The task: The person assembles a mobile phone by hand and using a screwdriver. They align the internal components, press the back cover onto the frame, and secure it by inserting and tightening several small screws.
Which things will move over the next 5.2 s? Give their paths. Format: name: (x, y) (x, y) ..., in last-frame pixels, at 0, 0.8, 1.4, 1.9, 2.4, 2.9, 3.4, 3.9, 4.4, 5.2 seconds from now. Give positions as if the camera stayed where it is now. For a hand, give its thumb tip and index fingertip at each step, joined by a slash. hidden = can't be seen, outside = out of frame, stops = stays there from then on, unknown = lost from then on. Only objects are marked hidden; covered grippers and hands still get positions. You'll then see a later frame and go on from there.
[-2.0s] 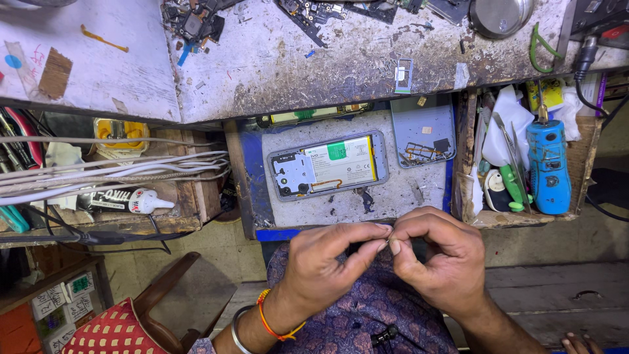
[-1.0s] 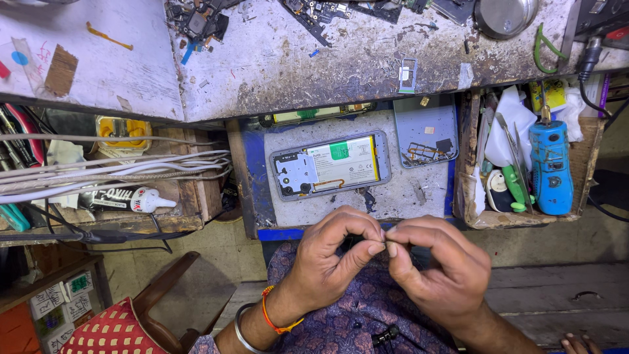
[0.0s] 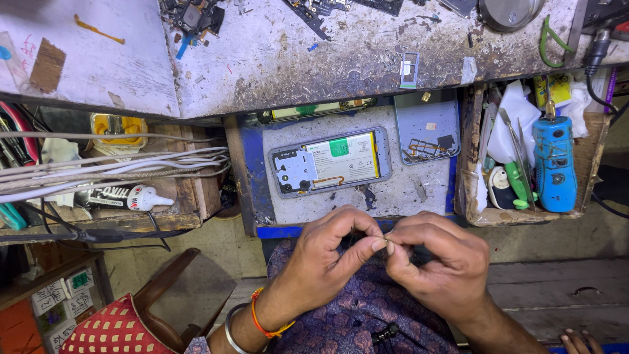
white tissue paper: (481, 189) (481, 189) (481, 189) (481, 189) (481, 189) (481, 189) (481, 189) (481, 189) (490, 189) (509, 190)
left hand: (380, 243)/(374, 236) (381, 248)/(374, 239) (368, 238)/(376, 236) (373, 235)/(374, 234) (375, 238)/(368, 233) (368, 238)/(368, 236) (273, 62)/(270, 64) (236, 57)/(251, 41) (251, 90)/(253, 102) (354, 205)/(341, 178)
right hand: (387, 244)/(395, 237) (386, 251)/(392, 247) (394, 245)/(395, 242) (388, 241)/(392, 226) (384, 241)/(392, 236) (406, 234)/(402, 237) outside/(606, 256) (563, 187)/(573, 176) (493, 169)/(499, 164) (531, 179)/(531, 177)

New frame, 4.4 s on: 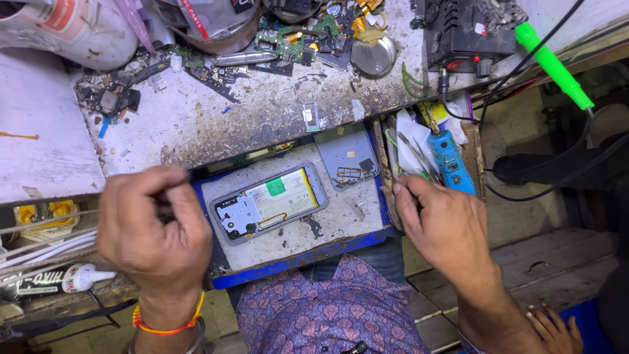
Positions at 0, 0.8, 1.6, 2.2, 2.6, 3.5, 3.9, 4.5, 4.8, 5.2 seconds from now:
opened smartphone with exposed battery: (268, 203) (268, 203) (268, 203) (268, 203) (268, 203) (268, 203) (268, 203) (265, 213) stops
silver precision screwdriver: hidden hidden (364, 261) (393, 97) (353, 80) (368, 161) (347, 164) (341, 164) (339, 165) (335, 168)
white tissue paper: (403, 204) (409, 205) (389, 197) stops
left hand: (164, 173)/(167, 183) (290, 249)/(270, 227) (339, 277)/(331, 260) (267, 300)/(272, 298) (288, 319)/(291, 314) (296, 322)/(293, 298) (291, 320)/(282, 284) (297, 234)/(285, 195) (304, 226)/(298, 212) (306, 227)/(305, 211)
right hand: (395, 190)/(399, 184) (423, 191)/(424, 189) (363, 270)/(365, 253) (368, 105)/(389, 79) (343, 85)/(370, 63) (355, 155)/(388, 144) (338, 169)/(357, 152) (333, 169)/(349, 151) (333, 172)/(347, 149) (332, 174)/(342, 151)

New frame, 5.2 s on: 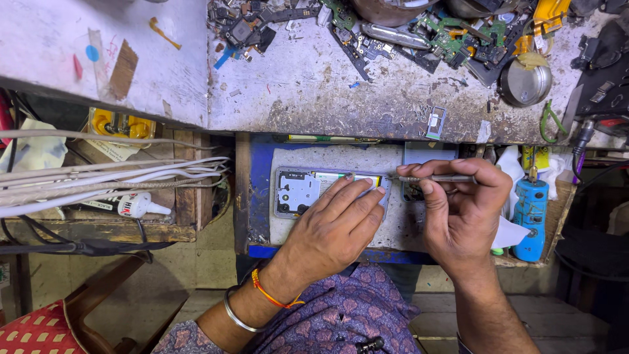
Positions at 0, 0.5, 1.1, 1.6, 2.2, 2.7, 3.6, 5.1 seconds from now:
silver precision screwdriver: (435, 178) (435, 178) (437, 183) (416, 201) hidden hidden hidden (494, 136)
left hand: (372, 224)/(378, 208) (372, 226)/(385, 199) (370, 226)/(384, 200) (373, 226)/(384, 203) (364, 229)/(367, 194) (365, 229)/(369, 195) (366, 228)/(369, 192) (368, 228)/(373, 191)
right hand: (425, 182)/(457, 166) (423, 181)/(454, 167) (426, 184)/(461, 173) (407, 192)/(433, 189) (419, 208)/(422, 188) (429, 201)/(418, 181) (434, 202)/(426, 185) (463, 132)/(560, 135)

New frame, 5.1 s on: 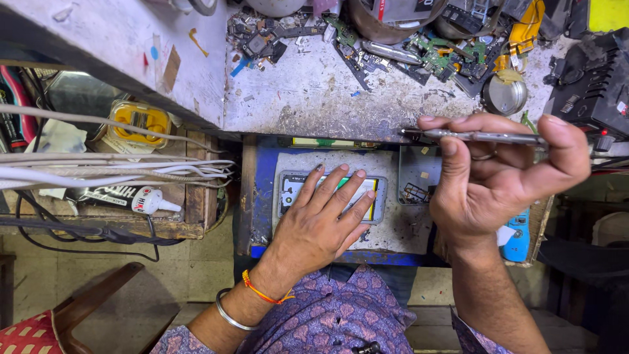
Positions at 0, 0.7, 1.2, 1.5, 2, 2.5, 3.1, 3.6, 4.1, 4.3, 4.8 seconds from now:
opened smartphone with exposed battery: (332, 197) (331, 197) (332, 197) (331, 197) (329, 196) (329, 195) (327, 196) (340, 204) (342, 255) (353, 254) (358, 270)
silver precision screwdriver: (477, 137) (431, 195) (430, 193) (431, 193) (412, 199) (404, 196) (397, 192) (487, 231) (497, 241) (456, 252) (415, 249)
right hand: (450, 136)/(529, 133) (418, 199)/(457, 189) (414, 195)/(449, 187) (416, 196)/(451, 187) (402, 210)/(426, 206) (420, 215)/(420, 202) (425, 212)/(418, 197) (489, 236)/(499, 234) (519, 248)/(526, 240) (467, 251)/(477, 239) (418, 261)/(397, 242)

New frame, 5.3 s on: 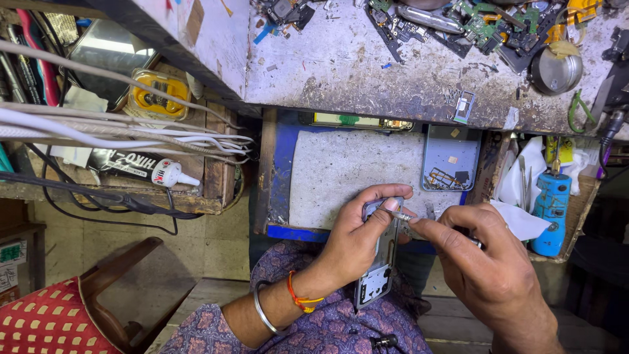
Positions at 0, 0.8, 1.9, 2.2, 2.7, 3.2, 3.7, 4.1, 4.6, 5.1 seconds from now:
opened smartphone with exposed battery: (378, 253) (379, 254) (383, 264) (381, 263) (373, 255) (374, 254) (378, 245) stops
silver precision screwdriver: (439, 229) (419, 219) (415, 220) (419, 219) (592, 122) (565, 125) (552, 115) (555, 150) (442, 197) (441, 197)
left hand: (392, 203)/(408, 192) (397, 208)/(409, 194) (391, 215)/(403, 203) (391, 214)/(407, 200) (369, 196)/(395, 178) (362, 185)/(399, 188) (376, 190)/(405, 195) (392, 207)/(403, 186) (393, 210)/(400, 190) (393, 210)/(402, 194)
right hand: (437, 237)/(423, 222) (433, 236)/(425, 211) (416, 235)/(423, 217) (423, 231)/(430, 220) (591, 135)/(597, 131) (514, 128)/(584, 124) (513, 119)/outside (507, 159)/(628, 152) (418, 204)/(478, 179) (416, 204)/(475, 182)

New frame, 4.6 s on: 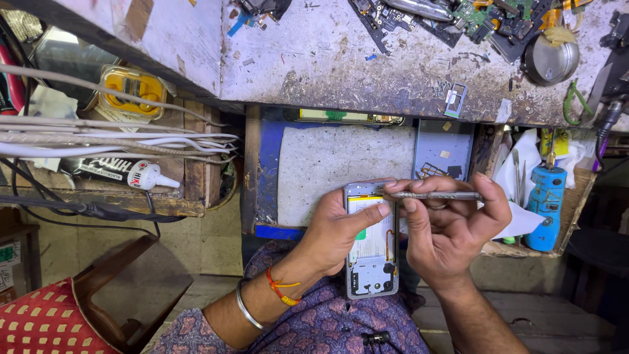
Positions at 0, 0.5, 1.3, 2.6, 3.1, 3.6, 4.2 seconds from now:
silver precision screwdriver: (434, 195) (433, 195) (396, 198) (389, 191) (390, 190) outside (562, 135)
left hand: (385, 208)/(393, 187) (386, 208)/(394, 191) (382, 193)/(394, 191) (381, 194)/(393, 188) (384, 190)/(395, 182) (377, 188)/(397, 185) (389, 197)/(398, 184)
right hand: (410, 202)/(472, 177) (409, 201)/(468, 179) (413, 217)/(426, 196) (421, 212)/(411, 194) (422, 221)/(412, 200) (528, 223)/(546, 207) (528, 130)/outside

